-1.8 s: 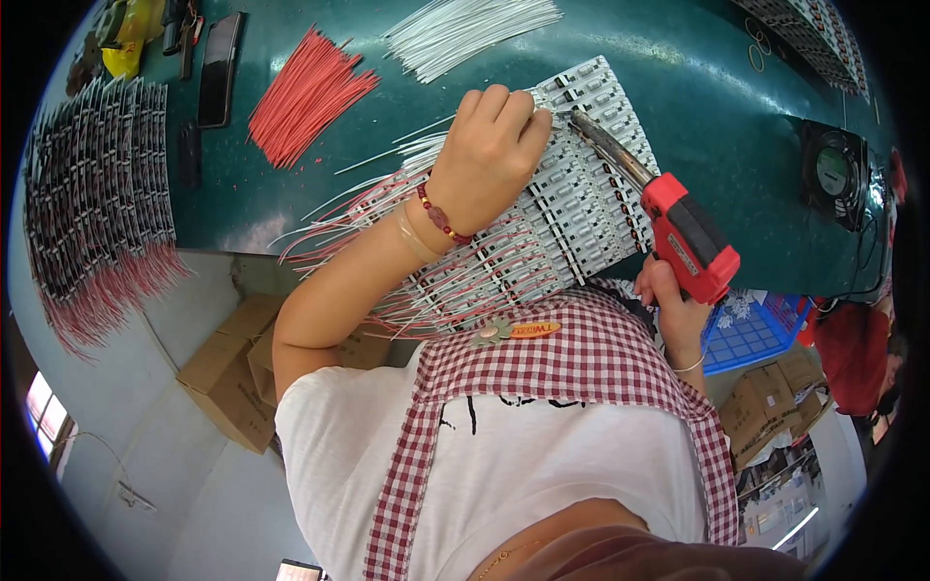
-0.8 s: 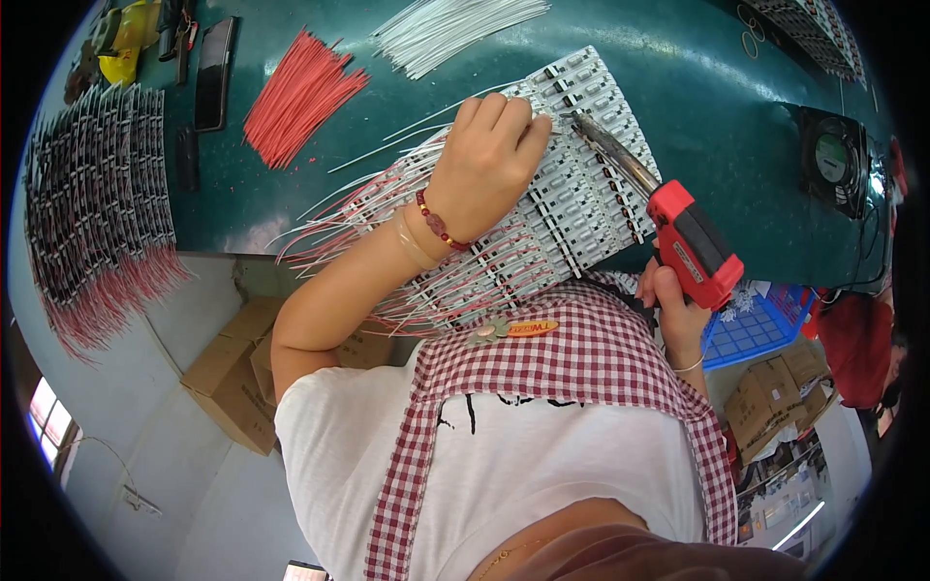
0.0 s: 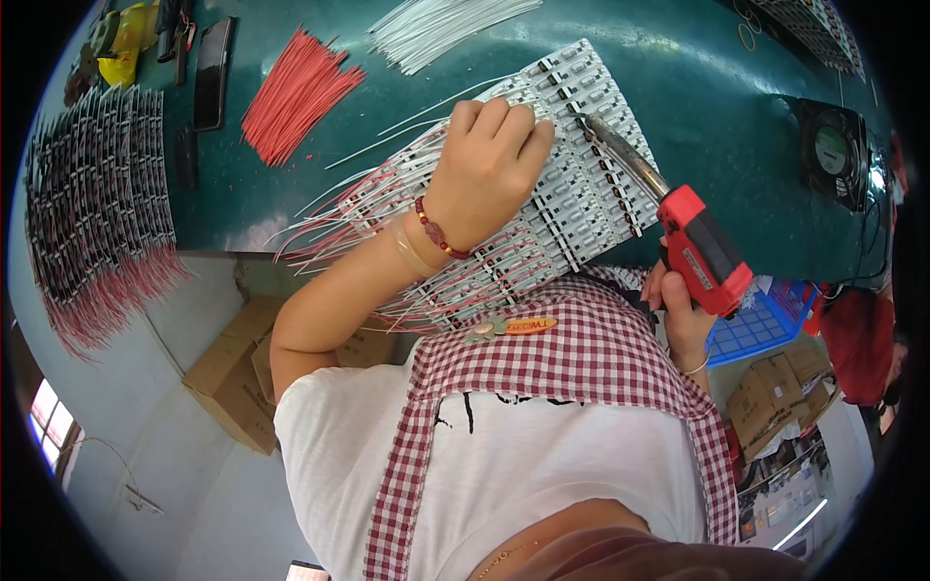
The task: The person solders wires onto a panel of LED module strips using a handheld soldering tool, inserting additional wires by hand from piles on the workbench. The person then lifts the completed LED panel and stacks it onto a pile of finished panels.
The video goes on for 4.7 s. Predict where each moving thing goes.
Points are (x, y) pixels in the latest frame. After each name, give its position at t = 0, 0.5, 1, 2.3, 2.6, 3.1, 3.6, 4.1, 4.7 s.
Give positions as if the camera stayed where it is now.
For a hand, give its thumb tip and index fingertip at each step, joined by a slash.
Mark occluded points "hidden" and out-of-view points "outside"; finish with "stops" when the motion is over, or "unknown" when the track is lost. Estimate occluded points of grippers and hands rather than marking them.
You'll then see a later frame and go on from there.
red and black soldering gun: (695, 244) (685, 248) (696, 244) (691, 246) (695, 247) (688, 255) (693, 259) stops
small bunch of white wires: (424, 164) (431, 163) (433, 164) (434, 163) (435, 162) (439, 167) (438, 167) (437, 168) (442, 176)
left hand: (529, 152)/(551, 127) (533, 154)/(552, 126) (533, 154)/(552, 126) (533, 154)/(550, 127) (531, 151)/(545, 125) (537, 161)/(556, 133) (536, 158)/(555, 133) (536, 157)/(554, 132) (542, 166)/(561, 142)
right hand: (663, 273)/(664, 233) (653, 277)/(652, 261) (668, 274)/(664, 241) (656, 272)/(657, 238) (660, 273)/(661, 236) (656, 281)/(655, 249) (655, 282)/(658, 246) (648, 284)/(656, 247) (653, 287)/(652, 274)

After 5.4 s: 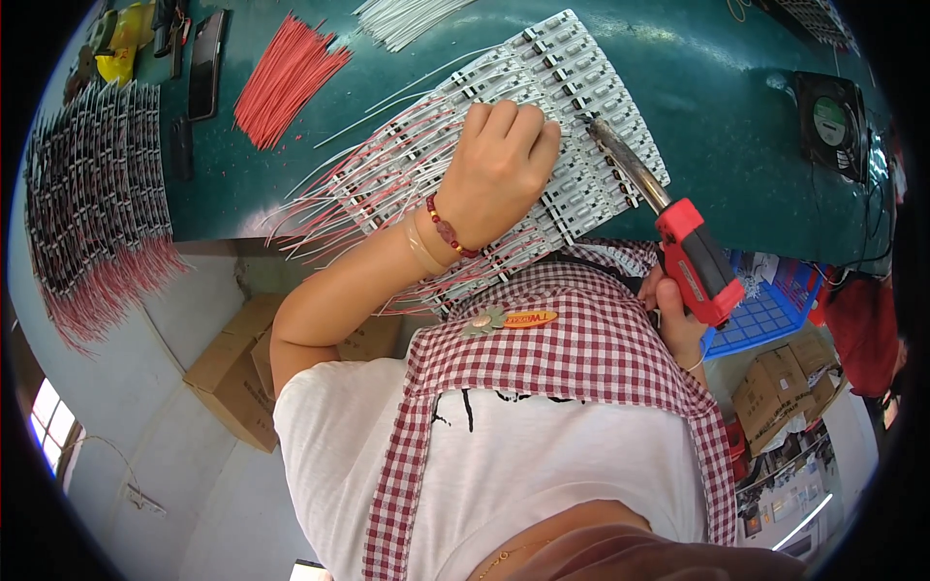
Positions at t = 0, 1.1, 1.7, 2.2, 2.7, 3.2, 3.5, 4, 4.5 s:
left hand: (536, 152)/(555, 127) (542, 164)/(562, 140) (549, 172)/(569, 149) (544, 170)/(564, 147) (543, 168)/(565, 144) (542, 166)/(562, 144) (543, 164)/(562, 143) (541, 162)/(561, 143) (540, 172)/(567, 152)
right hand: (649, 282)/(645, 270) (645, 289)/(644, 274) (655, 296)/(659, 259) (649, 295)/(648, 288) (644, 297)/(643, 280) (652, 298)/(646, 288) (645, 292)/(644, 278) (670, 293)/(674, 250) (655, 296)/(661, 261)

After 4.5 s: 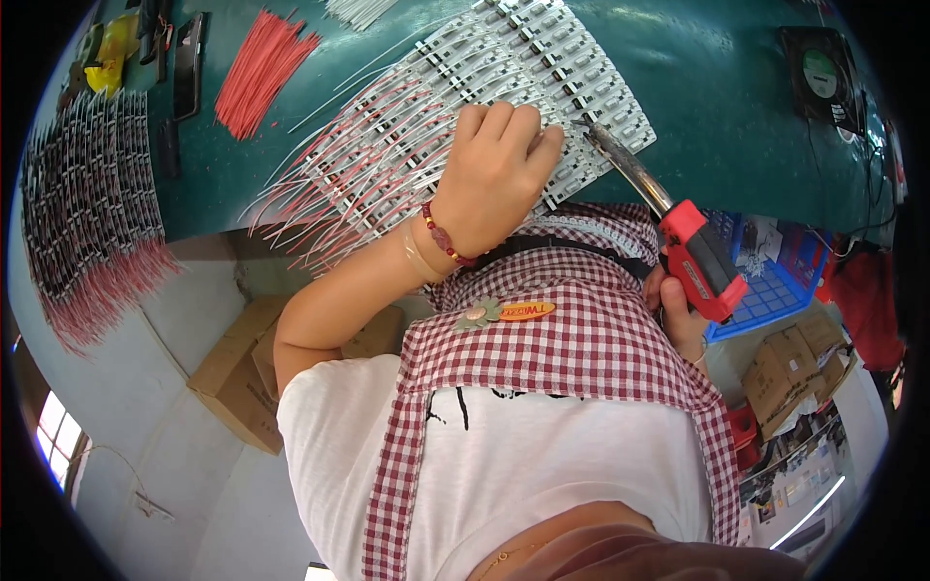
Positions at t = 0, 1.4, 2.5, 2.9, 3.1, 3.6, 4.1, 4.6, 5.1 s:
red and black soldering gun: (697, 257) (687, 265) (691, 276) (691, 277) (695, 278) (691, 283) (694, 286) (737, 248) (733, 171)
left hand: (531, 155)/(558, 133) (530, 158)/(556, 137) (537, 167)/(559, 150) (537, 168)/(560, 150) (536, 167)/(559, 151) (545, 172)/(563, 157) (545, 170)/(562, 158) (483, 125)/(482, 119) outside
right hand: (658, 281)/(663, 245) (645, 288)/(644, 275) (648, 297)/(646, 284) (647, 295)/(647, 285) (649, 296)/(648, 289) (647, 301)/(645, 297) (655, 303)/(650, 297) (712, 273)/(702, 224) (714, 195)/(685, 152)

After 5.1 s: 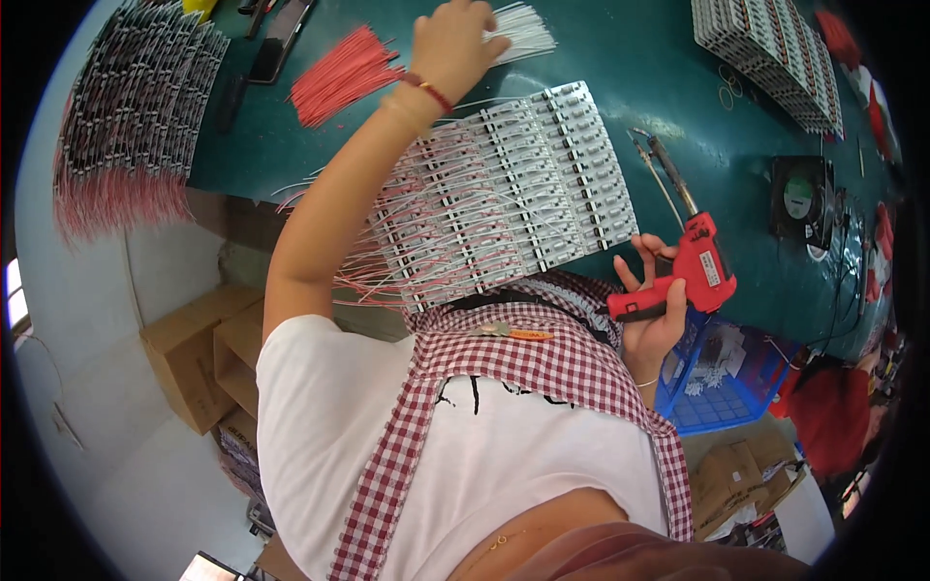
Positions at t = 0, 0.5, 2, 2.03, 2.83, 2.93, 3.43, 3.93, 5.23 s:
red and black soldering gun: (700, 264) (703, 247) (712, 254) (712, 253) (711, 256) (711, 253) (725, 263) (723, 254) (686, 245)
small bunch of red wires: hidden hidden (369, 54) (366, 51) (363, 51) (372, 48) (462, 73) (431, 114) (456, 152)
left hand: (491, 38)/(480, 29) (371, 68)/(366, 65) (365, 63)/(367, 56) (363, 60)/(366, 51) (361, 58)/(375, 42) (368, 55)/(383, 44) (462, 79)/(469, 79) (517, 118)/(530, 110) (539, 149)/(557, 134)
right hand: (682, 281)/(665, 247) (687, 260)/(667, 235) (697, 265)/(676, 241) (697, 265)/(677, 241) (695, 268)/(676, 242) (695, 265)/(677, 240) (711, 276)/(691, 242) (705, 271)/(688, 242) (642, 278)/(657, 262)

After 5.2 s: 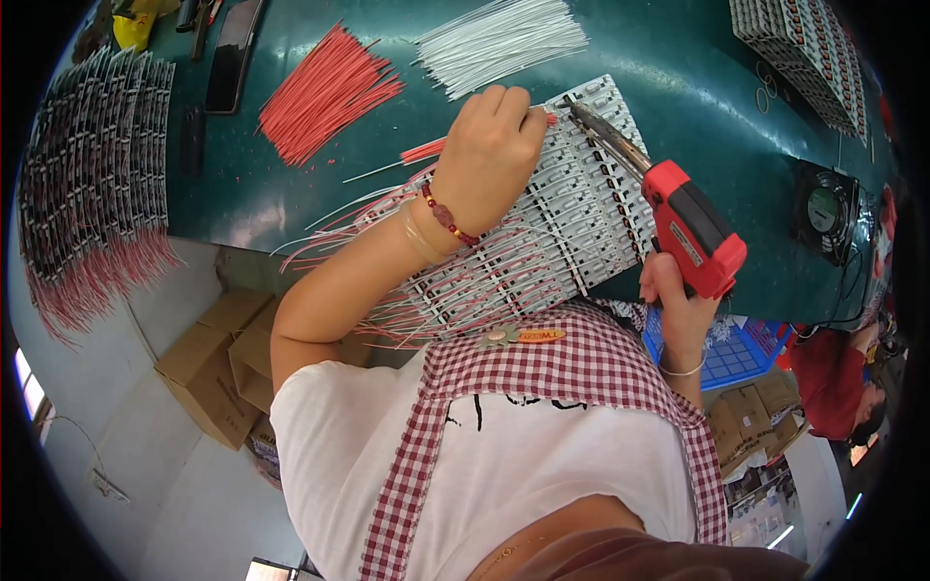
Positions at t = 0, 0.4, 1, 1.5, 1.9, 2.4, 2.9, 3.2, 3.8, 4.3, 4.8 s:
red and black soldering gun: (686, 225) (692, 229) (704, 233) (699, 243) (684, 237) (682, 236) (684, 237) (687, 237) (678, 236) (683, 240) (687, 239)
small bunch of red wires: (433, 148) (436, 150) (434, 151) (433, 135) (431, 167) stops
right hand: (642, 261)/(656, 241) (641, 265)/(658, 243) (671, 258)/(668, 230) (670, 275)/(663, 236) (650, 268)/(647, 271) (653, 266)/(651, 249) (645, 269)/(652, 254) (650, 268)/(652, 260) (644, 265)/(646, 257) (644, 271)/(651, 253) (647, 270)/(650, 261)

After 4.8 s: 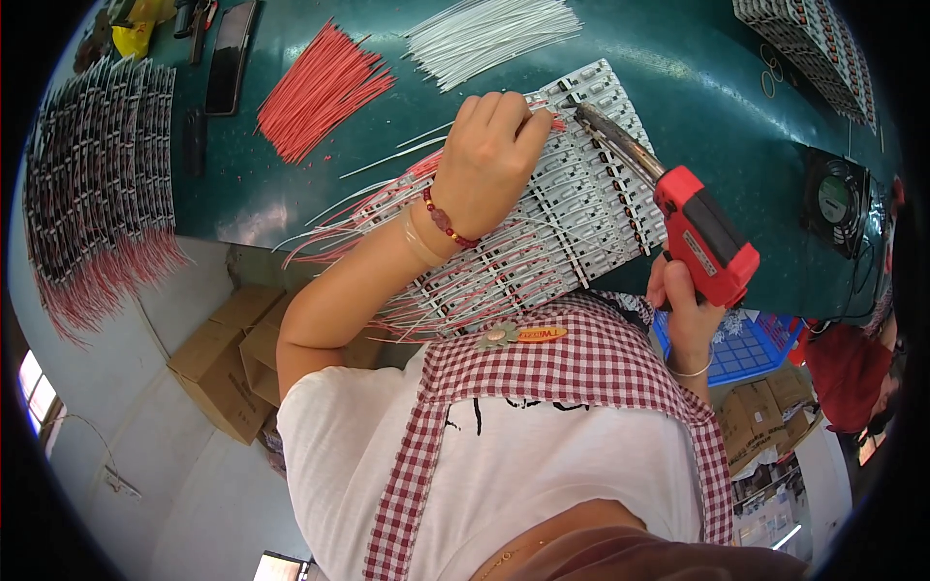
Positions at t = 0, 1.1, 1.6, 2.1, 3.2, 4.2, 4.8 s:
red and black soldering gun: (697, 231) (672, 236) (708, 256) (682, 255) (701, 259) (838, 338) (850, 348)
small bunch of red wires: (429, 164) (431, 156) (432, 166) (437, 179) (436, 181) (553, 127) (478, 112)
left hand: (525, 132)/(544, 120) (527, 132)/(543, 119) (530, 132)/(546, 116) (536, 149)/(557, 131) (533, 149)/(553, 133) (536, 144)/(551, 129) (456, 118)/(463, 107)
right hand: (656, 264)/(660, 254) (633, 268)/(643, 252) (674, 286)/(670, 238) (643, 281)/(639, 277) (665, 281)/(667, 241) (819, 342)/(813, 292) (844, 333)/(843, 309)

